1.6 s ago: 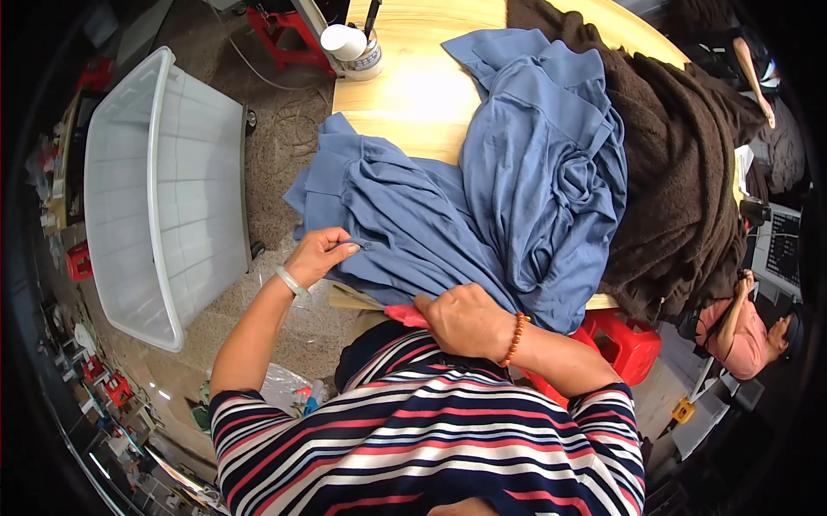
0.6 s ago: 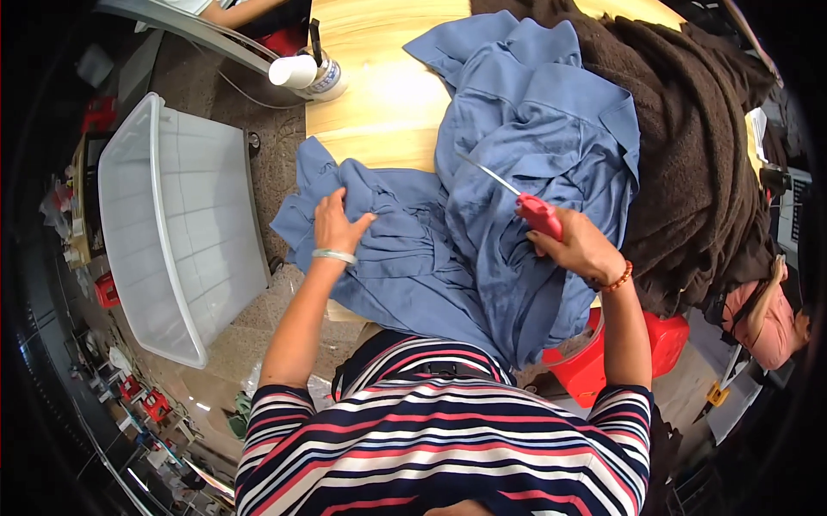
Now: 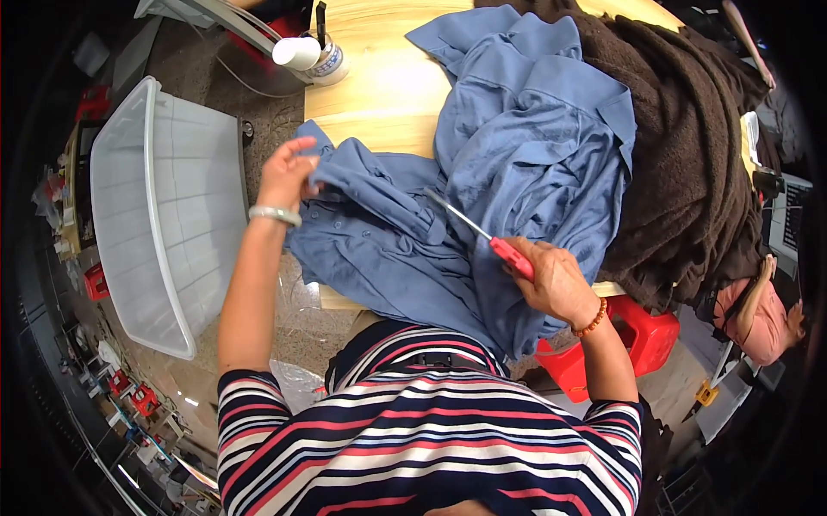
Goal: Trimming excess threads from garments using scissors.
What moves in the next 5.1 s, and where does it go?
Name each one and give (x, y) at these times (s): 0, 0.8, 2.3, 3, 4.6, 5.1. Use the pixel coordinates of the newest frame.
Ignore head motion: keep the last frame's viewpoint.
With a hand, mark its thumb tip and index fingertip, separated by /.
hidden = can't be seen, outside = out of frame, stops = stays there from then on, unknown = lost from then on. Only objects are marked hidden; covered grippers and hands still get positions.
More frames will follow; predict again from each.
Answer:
red-handled tool with long metal tip: (499, 246) (502, 288) (481, 292) (458, 265) (426, 260) (447, 276)
blue polo shirt: (394, 232) (412, 243) (410, 239) (409, 236) (517, 195) (517, 195)
left hand: (323, 166)/(320, 150) (409, 231)/(405, 230) (377, 221)/(381, 207) (375, 206)/(379, 203) (398, 265)/(376, 233) (362, 212)/(370, 207)
right hand: (513, 271)/(503, 244) (531, 309)/(523, 282) (506, 314)/(503, 293) (488, 284)/(490, 274) (438, 282)/(452, 265) (459, 299)/(475, 287)

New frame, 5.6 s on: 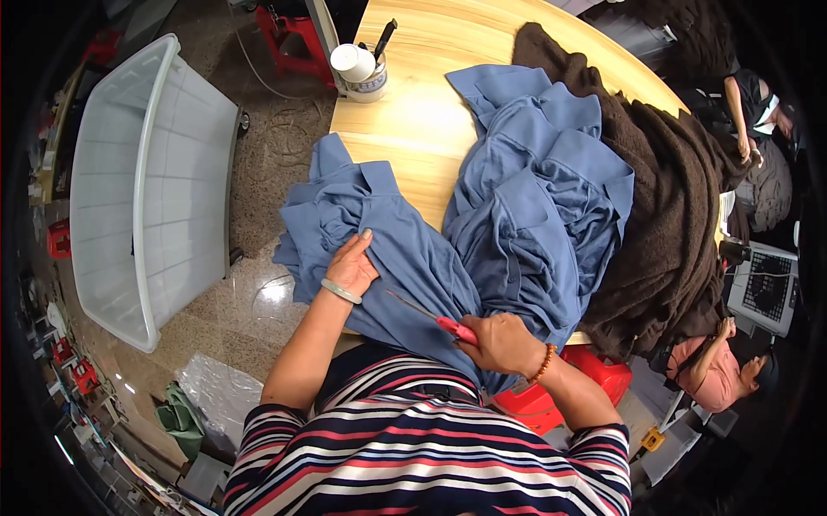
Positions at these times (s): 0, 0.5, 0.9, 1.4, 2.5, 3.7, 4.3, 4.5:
red-handled tool with long metal tip: (445, 322) (503, 235) (504, 264) (474, 304) (446, 323) (399, 337) (401, 342) (403, 321)
blue polo shirt: (407, 271) (532, 255) (520, 261) stops
blue polo shirt: hidden (362, 263) (376, 274) (373, 276) (377, 280) (373, 269) stops
left hand: (371, 231)/(380, 227) (593, 312)/(605, 295) (360, 280)/(341, 260) (405, 318)/(407, 294) (315, 246)/(326, 235) (343, 274)/(344, 275) (329, 287)/(328, 283) (322, 283)/(322, 278)
right hand: (459, 346)/(470, 331) (492, 259)/(499, 243) (503, 289)/(499, 260) (483, 326)/(476, 298) (469, 341)/(457, 320) (436, 345)/(434, 335) (433, 349)/(431, 337) (432, 332)/(436, 327)

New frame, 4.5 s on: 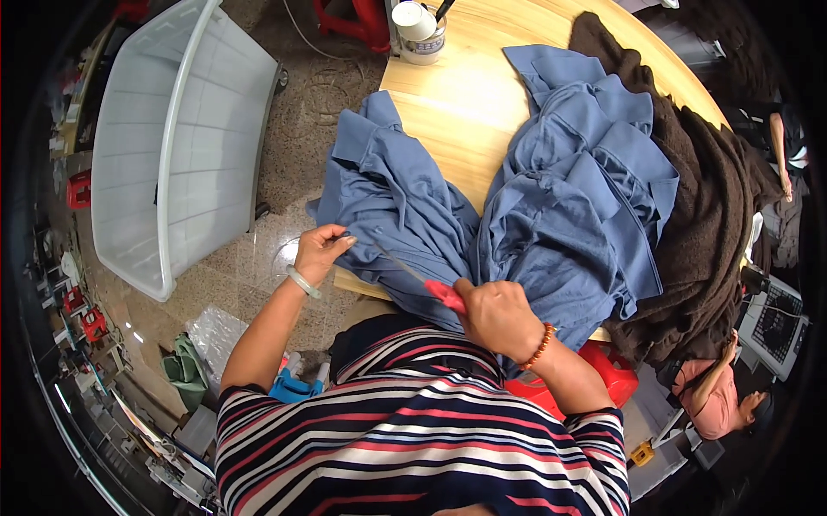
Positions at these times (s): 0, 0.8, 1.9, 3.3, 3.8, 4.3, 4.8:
red-handled tool with long metal tip: (435, 289) (412, 245) (528, 216) (469, 193) (501, 199) (430, 248) (450, 263)
blue polo shirt: (403, 239) (485, 197) (534, 202) stops
blue polo shirt: hidden hidden (397, 234) (403, 227) (402, 227) (407, 222) (413, 228)
left hand: (351, 242)/(352, 237) (575, 250)/(584, 244) (380, 142)/(374, 123) (396, 148)/(392, 146) (399, 125)/(395, 112) (412, 247)/(412, 220) (407, 243)/(407, 217)
right hand: (465, 304)/(468, 299) (435, 264)/(427, 234) (522, 243)/(519, 216) (479, 223)/(487, 210) (507, 226)/(515, 211) (446, 265)/(458, 252) (463, 281)/(476, 267)

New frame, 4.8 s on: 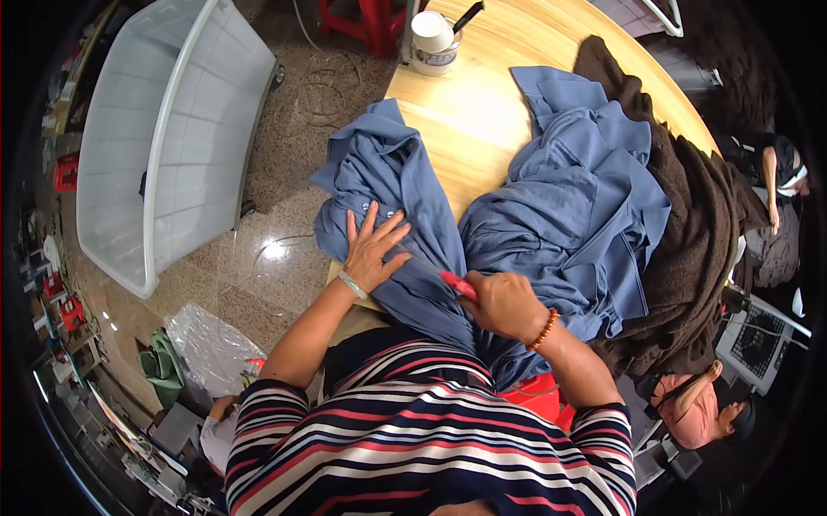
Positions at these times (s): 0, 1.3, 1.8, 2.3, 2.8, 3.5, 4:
red-handled tool with long metal tip: (450, 279) (442, 279) (492, 245) (485, 268) (461, 254) (488, 277) (484, 272)
blue polo shirt: (407, 239) (494, 160) (538, 207) stops
blue polo shirt: hidden (376, 208) (387, 237) (380, 245) (394, 245) (404, 213) (402, 225)
left hand: (405, 255)/(407, 229) (576, 156)/(571, 137) (369, 197)/(341, 179) (322, 188)/(318, 180) (376, 219)/(373, 191) (428, 274)/(436, 250) (368, 212)/(358, 203)
right hand: (461, 297)/(474, 284) (450, 287)/(448, 260) (493, 270)/(498, 234) (484, 290)/(486, 261) (473, 282)/(473, 256) (489, 299)/(495, 273) (488, 296)/(490, 268)

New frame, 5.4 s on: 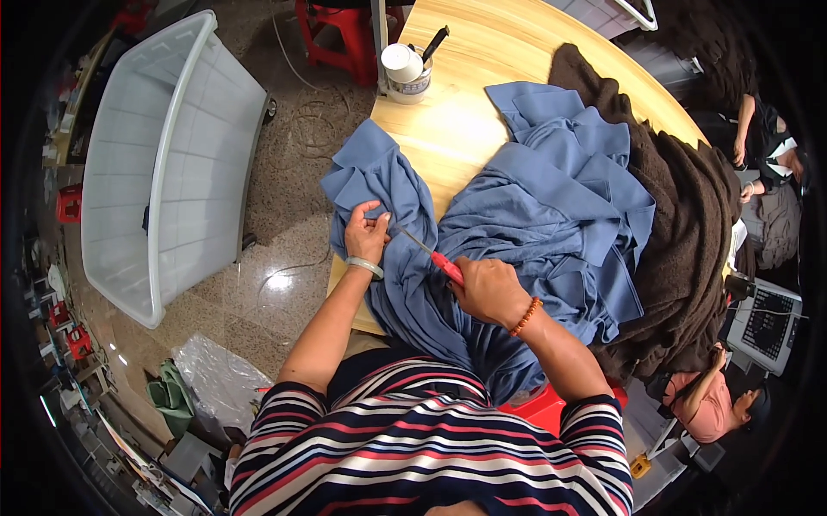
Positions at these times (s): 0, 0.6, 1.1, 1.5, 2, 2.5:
red-handled tool with long metal tip: (439, 261) (489, 246) (506, 293) (475, 284) (488, 284) (479, 288)
left hand: (388, 214)/(377, 204) (358, 169)/(358, 160) (436, 242)/(446, 219) (416, 216)/(425, 200) (407, 232)/(398, 218) (394, 222)/(380, 199)
right hand: (452, 282)/(462, 271) (489, 272)/(497, 255) (507, 316)/(515, 301) (484, 305)/(493, 293) (493, 306)/(502, 294) (491, 309)/(499, 298)

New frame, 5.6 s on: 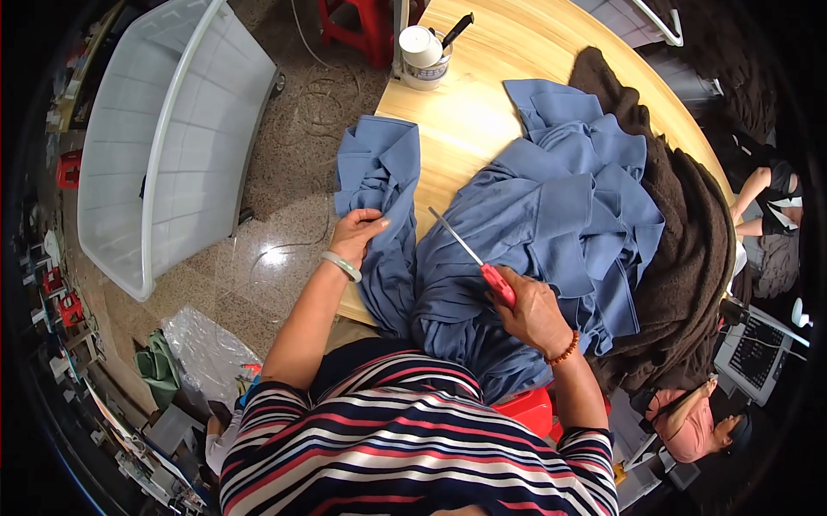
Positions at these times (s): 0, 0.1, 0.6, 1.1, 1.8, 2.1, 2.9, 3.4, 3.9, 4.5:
red-handled tool with long metal tip: (490, 273) (488, 276) (471, 258) (483, 275) (457, 284) (449, 284) (439, 240) (587, 350) (450, 237) (533, 215)
blue polo shirt: (498, 239) (498, 239) (498, 239) (498, 239) (498, 239) (498, 239) (498, 239) (503, 262) (499, 253) (489, 270)
blue polo shirt: (385, 213) (384, 213) (389, 206) (389, 223) (378, 226) (385, 222) (387, 190) (419, 187) (393, 162) (408, 169)
left hand: (383, 219)/(381, 212) (391, 229)/(391, 222) (420, 215)/(406, 222) (391, 223)/(390, 204) (348, 189)/(344, 170) (397, 245)/(394, 218) (381, 237)/(364, 207) (476, 288)/(454, 207) (409, 204)/(405, 180) (427, 207)/(425, 185)
right hand: (492, 296)/(491, 271) (492, 298)/(492, 273) (484, 284)/(491, 274) (494, 301)/(498, 283) (474, 305)/(475, 287) (465, 304)/(470, 290) (462, 270)/(469, 260) (571, 361)/(591, 346) (458, 264)/(463, 223) (522, 240)/(527, 206)

